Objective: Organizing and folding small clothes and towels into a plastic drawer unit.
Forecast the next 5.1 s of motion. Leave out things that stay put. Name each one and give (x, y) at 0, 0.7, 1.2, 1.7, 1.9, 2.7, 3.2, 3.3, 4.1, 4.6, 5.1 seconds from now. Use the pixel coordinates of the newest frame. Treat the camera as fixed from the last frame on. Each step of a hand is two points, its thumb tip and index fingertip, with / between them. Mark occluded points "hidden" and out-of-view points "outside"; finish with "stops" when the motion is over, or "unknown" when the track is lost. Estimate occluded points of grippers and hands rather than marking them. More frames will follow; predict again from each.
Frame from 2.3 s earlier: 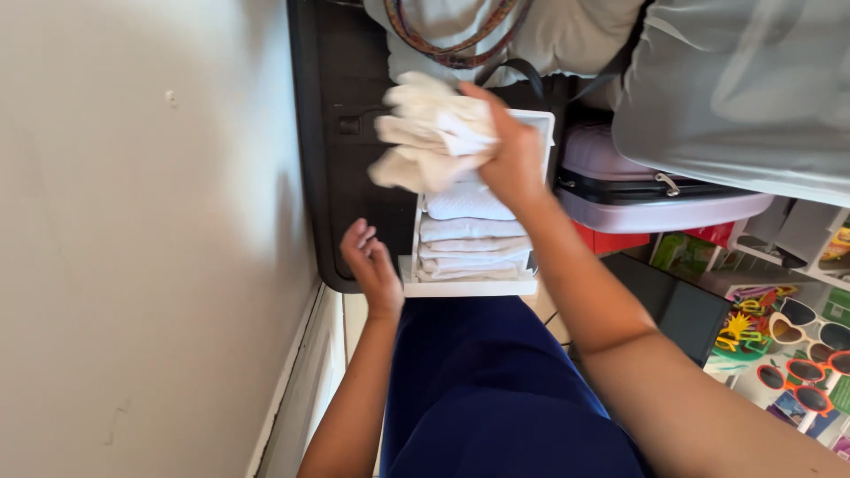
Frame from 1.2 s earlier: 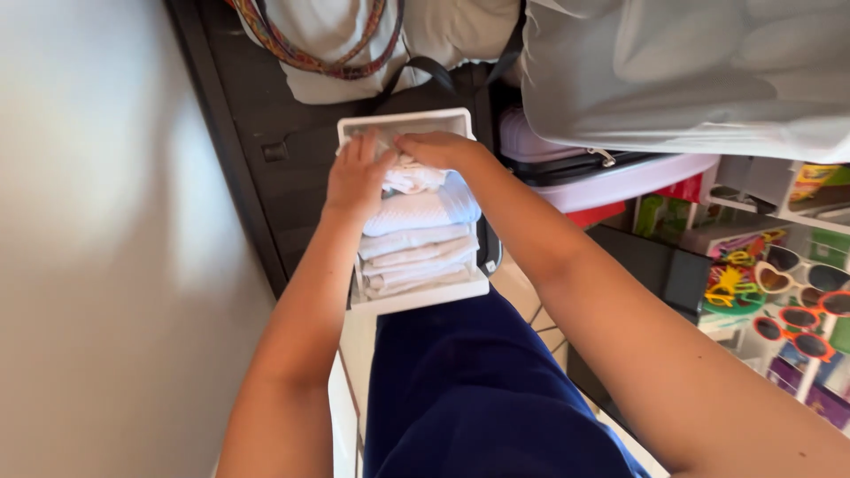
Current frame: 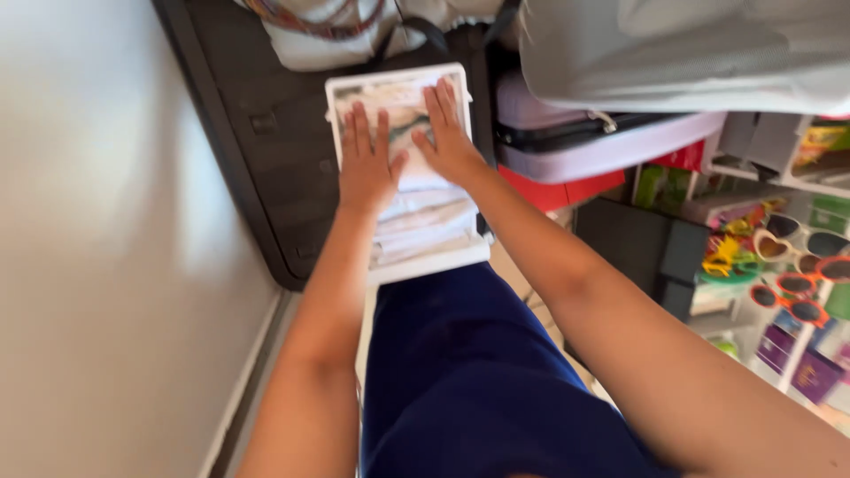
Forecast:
white plastic drawer with folded white clothes: (409, 175) (409, 175) (409, 175) (410, 216) (458, 270) outside outside outside outside stops
bunch of small white clothes: (400, 113) (402, 121) (402, 121) (400, 150) (475, 204) outside outside outside outside outside hidden
folded white and pale blue towel: (417, 173) (417, 173) (417, 173) (405, 186) (449, 228) outside outside outside outside outside outside
left hand: (407, 150)/(384, 109) (412, 183)/(375, 153) (382, 156)/(367, 129) (351, 249)/(343, 247) (395, 312)/(382, 306) outside outside outside outside outside outside
right hand: (416, 132)/(428, 87) (453, 156)/(463, 145) (457, 139)/(463, 119) (474, 242)/(477, 232) (521, 312)/(529, 296) outside outside outside outside outside outside

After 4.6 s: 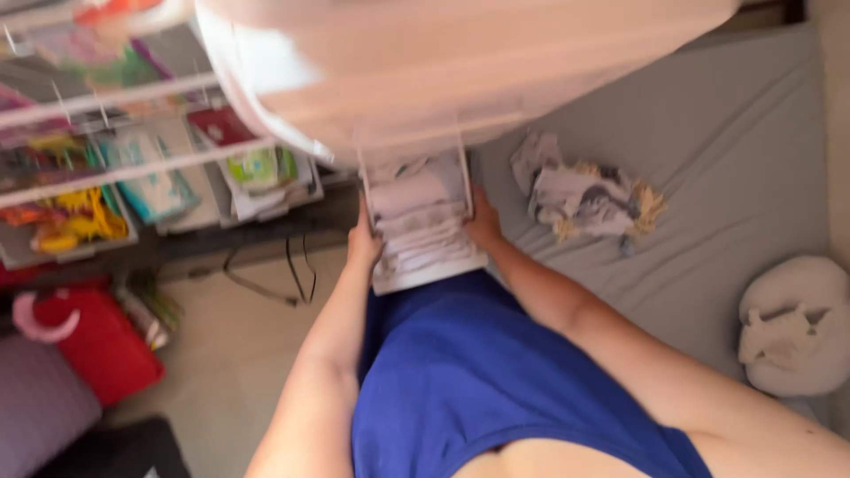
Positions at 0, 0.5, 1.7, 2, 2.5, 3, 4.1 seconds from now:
white plastic drawer with folded white clothes: (420, 212) (420, 209) (421, 194) (399, 165) (402, 152) (402, 152) hidden
folded white and pale blue towel: (416, 190) (410, 170) hidden hidden hidden hidden hidden
left hand: (378, 234)/(371, 209) (371, 215)/(358, 172) (336, 225)/(376, 220) (301, 174)/(334, 178) (301, 170)/(338, 165) (318, 197)/(333, 193) (325, 155)/(366, 149)
right hand: (466, 217)/(471, 180) (465, 191)/(457, 151) (487, 198)/(464, 195) (483, 146)/(452, 146) (443, 197)/(435, 199) (421, 199)/(420, 180) (423, 205)/(415, 176)

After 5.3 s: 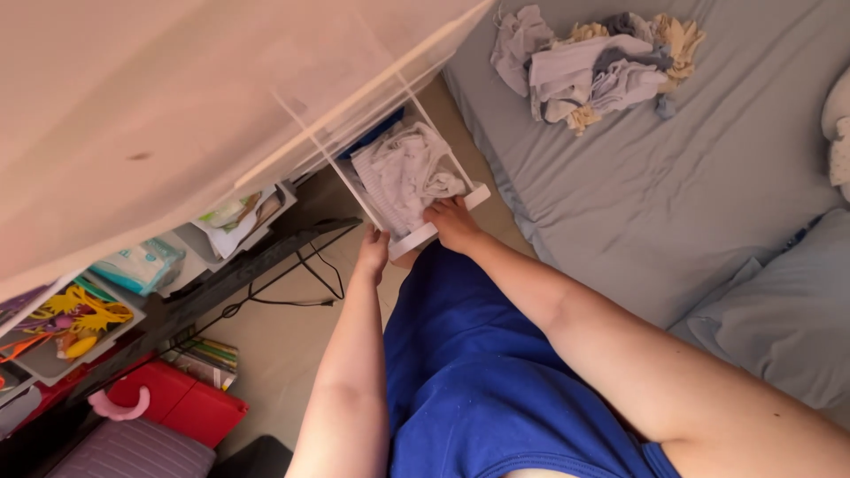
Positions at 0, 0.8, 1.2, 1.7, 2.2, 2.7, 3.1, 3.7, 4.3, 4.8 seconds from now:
white plastic drawer with blue towel: (402, 173) (407, 183) (423, 211) (448, 288) (545, 400) (550, 445) outside outside outside outside
folded white striped towels: (409, 173) (413, 183) (434, 216) (457, 252) (518, 277) (581, 253) (517, 305) outside outside outside
left hand: (387, 226)/(372, 220) (384, 237)/(356, 196) (403, 270)/(377, 230) (428, 331)/(393, 284) (514, 380)/(463, 355) (510, 397)/(458, 368) outside outside outside outside
right hand: (439, 227)/(426, 222) (437, 161)/(438, 141) (464, 199)/(468, 186) (497, 239)/(508, 212) (502, 354)/(532, 283) (653, 317)/(614, 292) (554, 420)/(495, 395) outside outside outside

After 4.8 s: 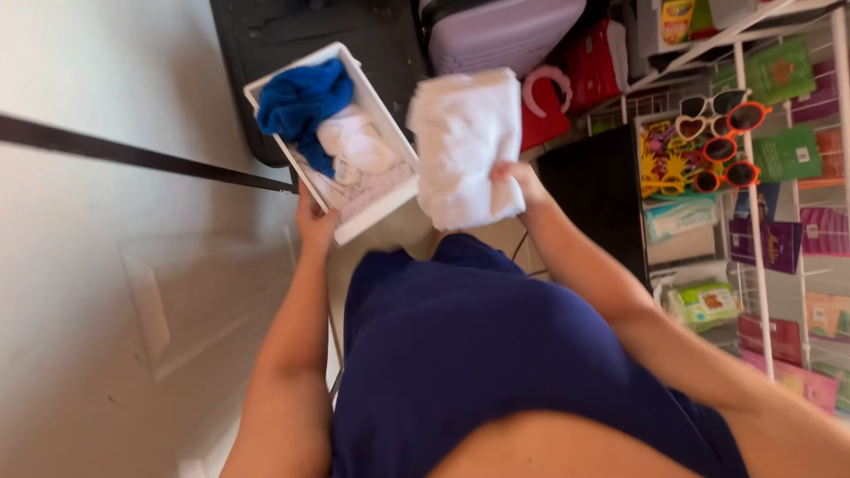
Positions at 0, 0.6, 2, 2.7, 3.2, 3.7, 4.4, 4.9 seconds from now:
white plastic drawer with blue towel: (337, 141) (342, 74) (389, 124) stops
folded white striped towels: (467, 149) (473, 61) outside outside outside outside outside outside
left hand: (335, 210)/(302, 173) (324, 87)/(310, 40) outside outside outside outside outside outside
right hand: (497, 170)/(467, 131) (480, 87)/(470, 68) outside outside outside outside outside outside

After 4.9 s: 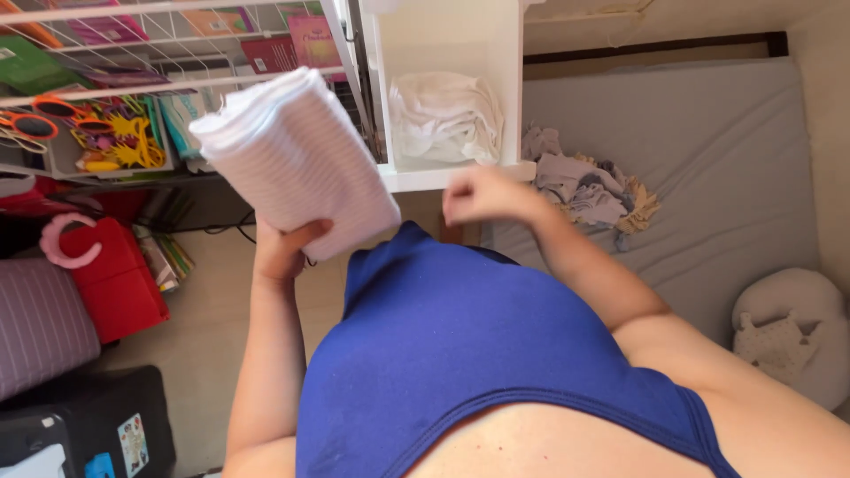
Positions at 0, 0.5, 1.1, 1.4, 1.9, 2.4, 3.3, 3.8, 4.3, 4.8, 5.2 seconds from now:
white plastic drawer with folded white clothes: hidden hidden hidden hidden hidden hidden hidden hidden (405, 100) (405, 100) (419, 86)
folded white striped towels: (299, 162) (419, 57) (464, 60) (455, 79) (453, 94) (435, 85) hidden hidden hidden hidden hidden
left hand: (327, 226)/(300, 173) (400, 125)/(364, 61) (430, 73)/(445, 40) (418, 79)/(430, 52) (425, 133)/(442, 49) (389, 201)/(355, 121) (368, 82)/(313, 37) (355, 211)/(310, 188) (391, 210)/(366, 174) (384, 214)/(365, 173) (390, 107)/(364, 68)
right hand: (448, 216)/(449, 214) (433, 135)/(421, 92) (498, 83)/(488, 57) (466, 98)/(438, 25) (475, 103)/(446, 56) (474, 169)/(463, 104) (472, 9)/outside (423, 118)/(427, 117) (418, 103)/(420, 107) (437, 94)/(456, 107) (444, 97)/(470, 72)

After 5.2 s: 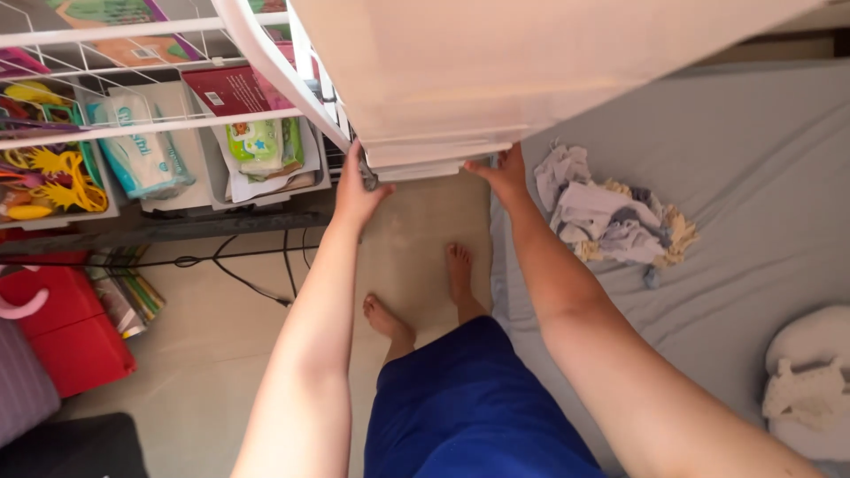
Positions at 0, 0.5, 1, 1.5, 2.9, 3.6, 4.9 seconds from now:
white plastic drawer with folded white clothes: (432, 157) (432, 179) (432, 208) (426, 212) (431, 233) (403, 244) (403, 244)
folded white and pale blue towel: hidden hidden hidden hidden (434, 207) (416, 272) (339, 347)
left hand: (394, 186)/(360, 137) (388, 228)/(373, 207) (389, 255)/(374, 238) (382, 292)/(348, 261) (392, 270)/(384, 276) (401, 324)/(347, 267) (345, 376)/(343, 347)
right hand: (464, 164)/(496, 129) (463, 217)/(488, 192) (425, 272)/(418, 237) (386, 257)/(372, 239) (435, 221)/(423, 198) (449, 288)/(471, 245) (423, 205)/(411, 186)

